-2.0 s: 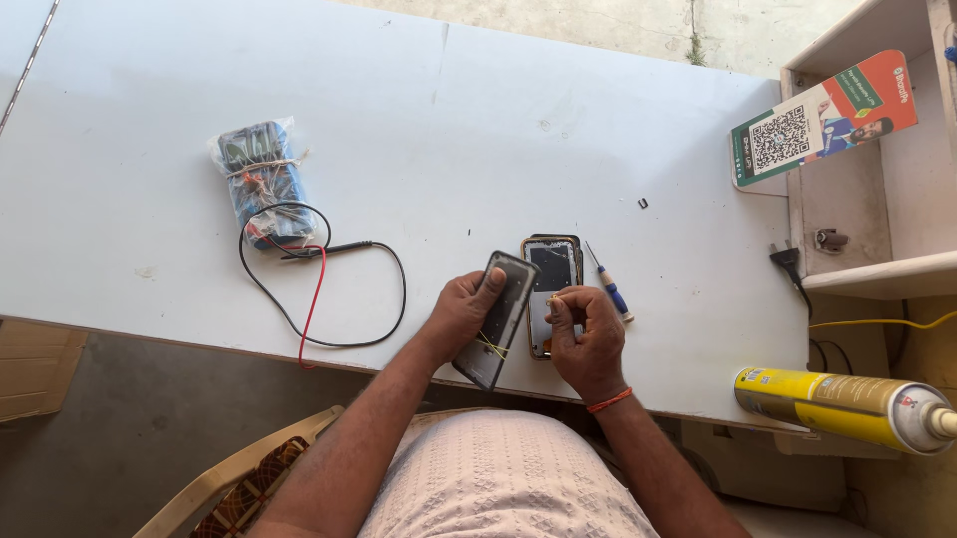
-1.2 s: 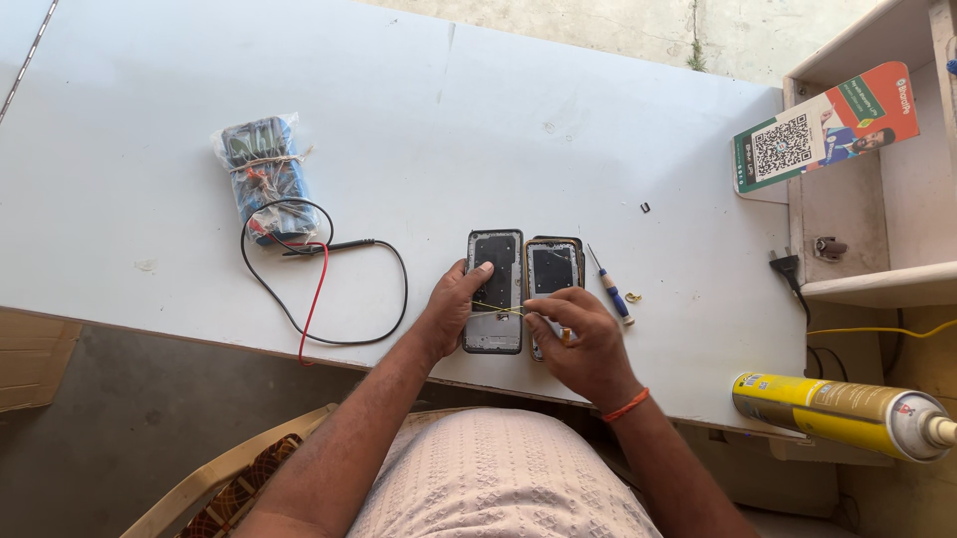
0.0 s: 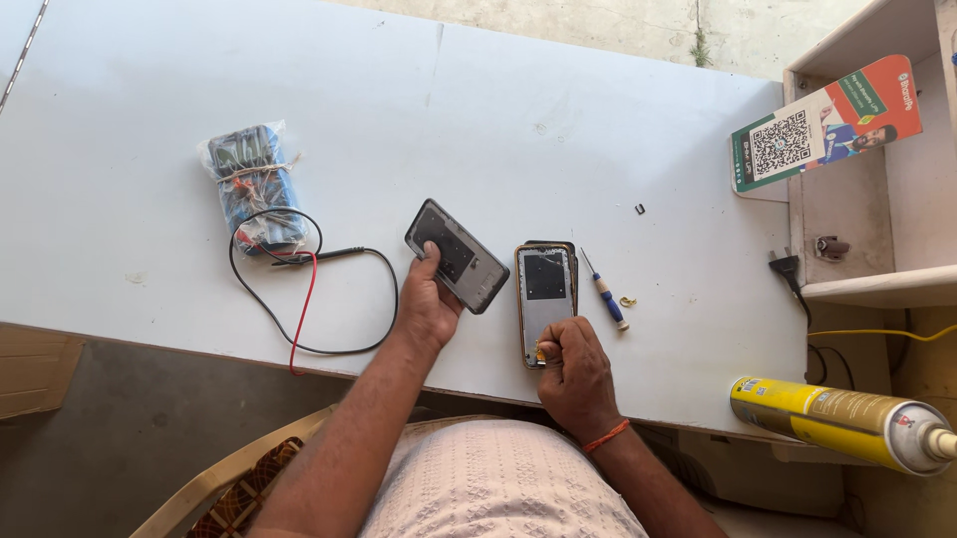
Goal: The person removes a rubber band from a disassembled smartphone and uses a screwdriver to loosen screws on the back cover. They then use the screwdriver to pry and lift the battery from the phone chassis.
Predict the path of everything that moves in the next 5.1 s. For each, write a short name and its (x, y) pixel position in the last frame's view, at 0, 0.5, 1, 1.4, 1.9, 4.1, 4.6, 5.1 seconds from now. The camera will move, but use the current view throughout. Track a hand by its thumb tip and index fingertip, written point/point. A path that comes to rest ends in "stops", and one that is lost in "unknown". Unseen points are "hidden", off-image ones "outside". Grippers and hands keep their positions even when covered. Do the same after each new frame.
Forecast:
dark smartphone body: (456, 256) (465, 272) (434, 290) (443, 294) (456, 309) stops
dark blue phone back cover: hidden hidden (434, 291) (443, 294) (456, 310) (578, 277) stops
yellow rubber band: (540, 354) (560, 340) (579, 327) (579, 327) (579, 327) hidden hidden hidden
left hand: (430, 242)/(446, 244) (432, 243)/(465, 252) (410, 251)/(456, 247) (413, 253)/(464, 255) (440, 270)/(484, 277) (461, 314)/(470, 273) stops
right hand: (544, 337)/(546, 344) (619, 300)/(621, 307) (635, 314)/(631, 308) (625, 327)/(621, 324) (479, 332)/(492, 282) unknown

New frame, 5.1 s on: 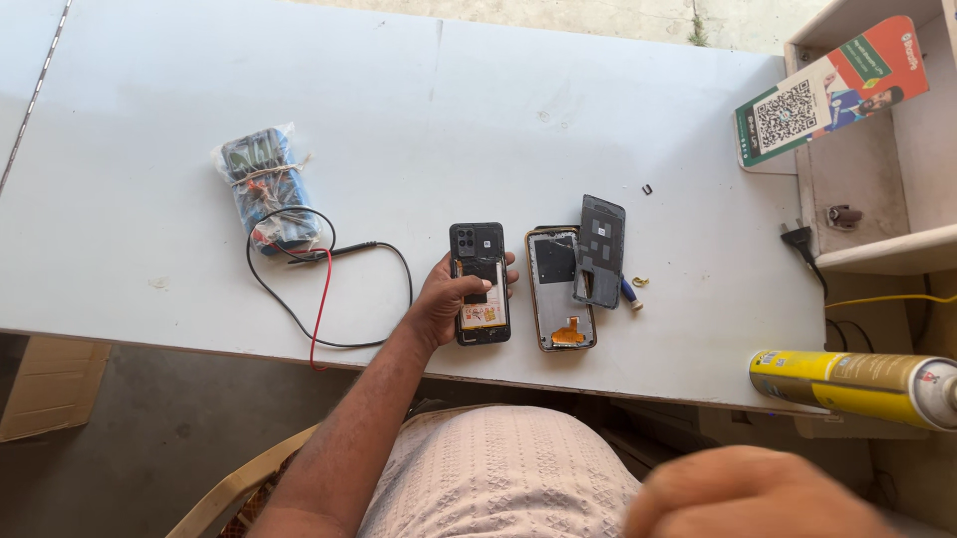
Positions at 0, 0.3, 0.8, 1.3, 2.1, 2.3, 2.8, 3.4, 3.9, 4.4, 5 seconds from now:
blue-handled screwdriver: (625, 287) (625, 287) (625, 287) (625, 287) (625, 287) (625, 287) (620, 285) (700, 293) (568, 277) (536, 262) (523, 251)
left hand: (484, 290)/(489, 248) (486, 289)/(490, 248) (484, 288)/(490, 248) (484, 288)/(489, 248) (480, 286)/(486, 245) (481, 285)/(485, 248) (495, 281)/(470, 239) (502, 293)/(458, 228) (496, 299)/(476, 254) (509, 316)/(483, 283) (519, 331)/(485, 287)
right hand: outside outside (522, 447)/(541, 454) (488, 495)/(509, 491) (518, 382)/(563, 396) (581, 355)/(615, 373) (615, 300)/(630, 286) (697, 295)/(715, 289) (578, 288)/(584, 260) (554, 270)/(555, 252) (527, 259)/(523, 230)

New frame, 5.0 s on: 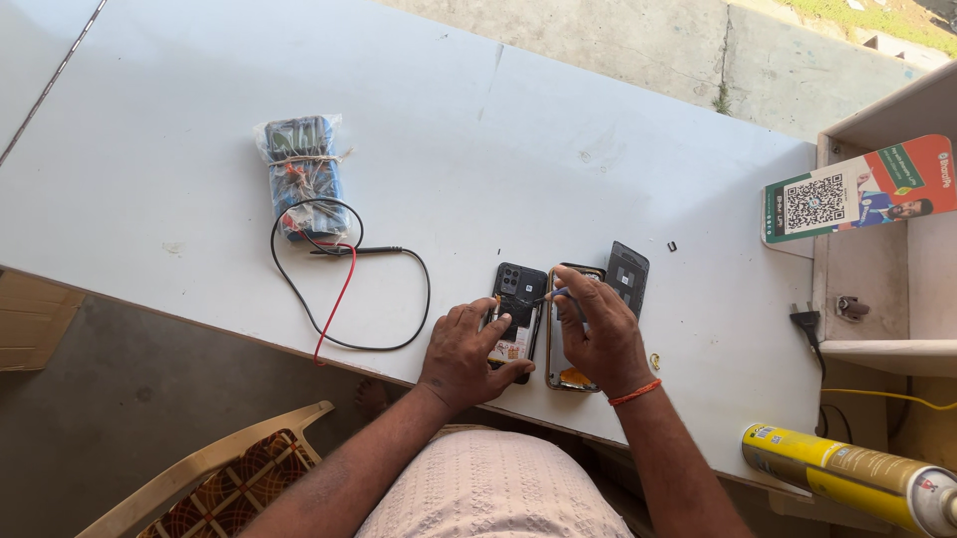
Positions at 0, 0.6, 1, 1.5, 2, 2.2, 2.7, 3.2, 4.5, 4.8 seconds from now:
blue-handled screwdriver: (559, 297) (558, 292) (553, 295) (551, 280) (548, 287) (551, 284) (558, 277) (552, 286) (558, 283) (560, 291)
left hand: (531, 369)/(503, 318) (530, 366)/(503, 318) (530, 365)/(503, 318) (529, 365)/(503, 319) (529, 366)/(504, 319) (530, 365)/(505, 317) (517, 344)/(504, 313) (510, 337)/(503, 307) (529, 357)/(503, 308) (526, 360)/(503, 296)
right hand: (556, 302)/(558, 273) (547, 299)/(544, 259) (565, 296)/(547, 261) (542, 285)/(569, 293) (546, 295)/(568, 300) (552, 294)/(554, 299) (551, 287)/(573, 294) (546, 283)/(559, 285) (550, 288)/(554, 281) (551, 293)/(549, 271)

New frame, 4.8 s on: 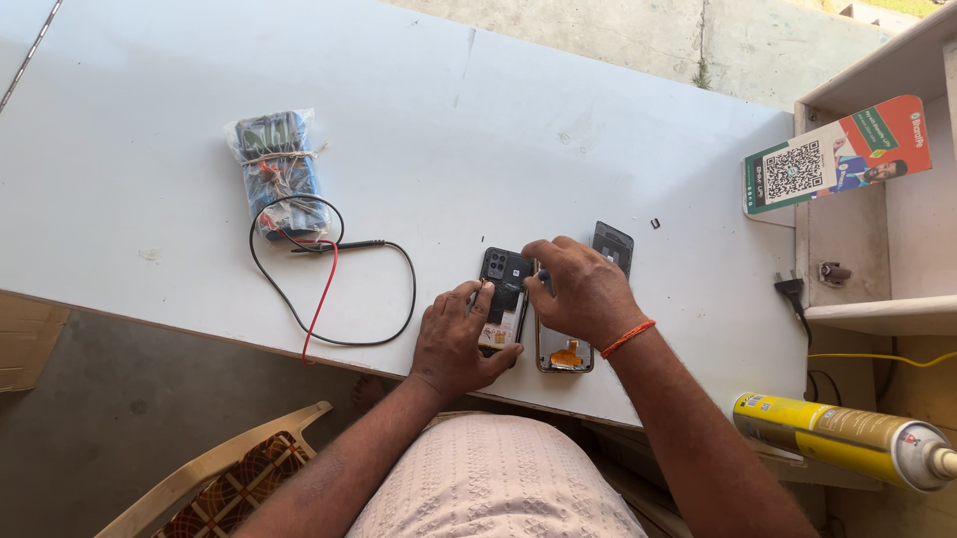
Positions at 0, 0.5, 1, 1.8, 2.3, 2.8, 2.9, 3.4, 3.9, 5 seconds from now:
dark smartphone body: (501, 305) (492, 300) (490, 301) (490, 301) (479, 307) stops
blue-handled screwdriver: (541, 275) (538, 279) (543, 278) (539, 277) (525, 281) (514, 285) (515, 283) (518, 283) (534, 277) (524, 280)
left hand: (515, 348)/(487, 285) (470, 321)/(448, 266) (427, 301)/(431, 266) (441, 304)/(451, 279) (440, 301)/(451, 278) (425, 295)/(440, 271) (423, 293)/(438, 269) (421, 290)/(438, 268) (443, 295)/(451, 274) (468, 317)/(479, 300)
right hand: (534, 279)/(530, 257) (531, 286)/(522, 269) (540, 284)/(534, 268) (532, 285)/(531, 268) (521, 286)/(518, 279) (516, 283)/(516, 273) (521, 284)/(506, 271) (520, 288)/(508, 267) (520, 283)/(522, 258) (528, 285)/(521, 277)

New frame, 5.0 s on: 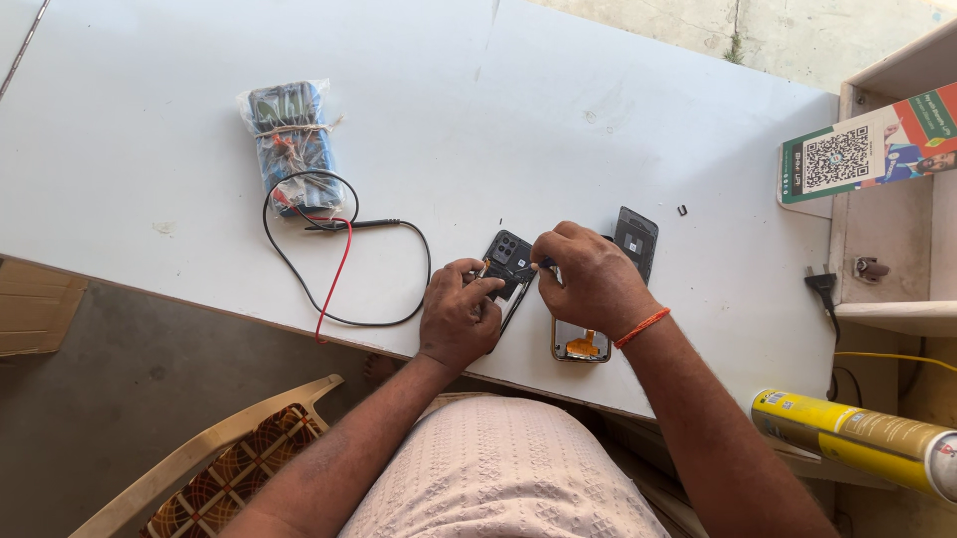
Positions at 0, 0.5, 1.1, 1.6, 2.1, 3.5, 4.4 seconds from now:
blue-handled screwdriver: (544, 267) (535, 261) (524, 253) (510, 252) hidden (529, 263) (539, 262)
right hand: (549, 272)/(541, 264) (533, 269)/(534, 272) (520, 255)/(542, 267) (525, 264)/(525, 259) (545, 267)/(505, 262) (520, 271)/(509, 230) (530, 264)/(531, 226)

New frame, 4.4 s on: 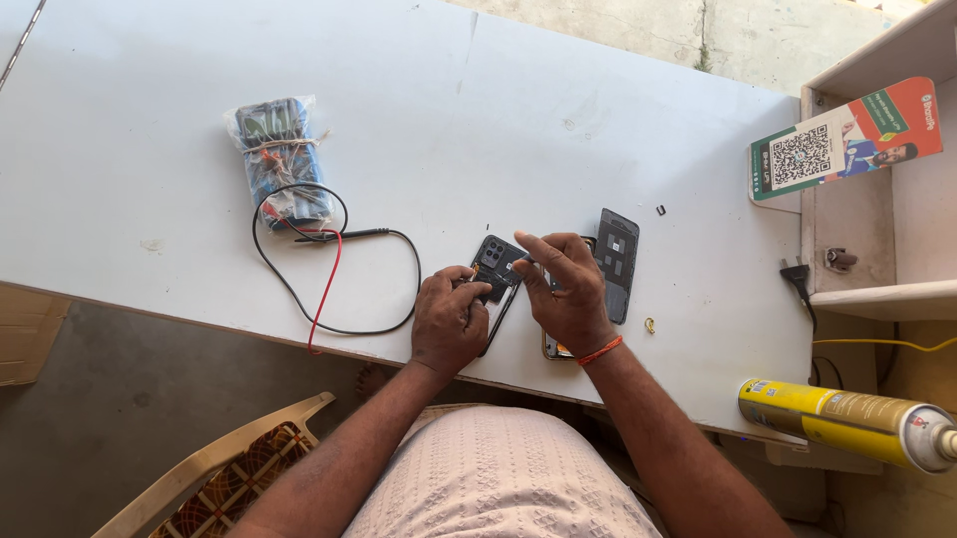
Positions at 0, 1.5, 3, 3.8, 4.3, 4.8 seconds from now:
blue-handled screwdriver: (526, 263) (530, 258) (504, 255) (502, 252) stops
left hand: (474, 303)/(484, 289) (495, 307)/(487, 294) (489, 305)/(484, 301) (486, 301)/(477, 296) (484, 302)/(479, 285) (472, 306)/(478, 285)
right hand: (517, 266)/(517, 229) (519, 266)/(521, 222) (487, 256)/(496, 223) (484, 250)/(480, 213) (492, 250)/(485, 208) (491, 246)/(497, 191)

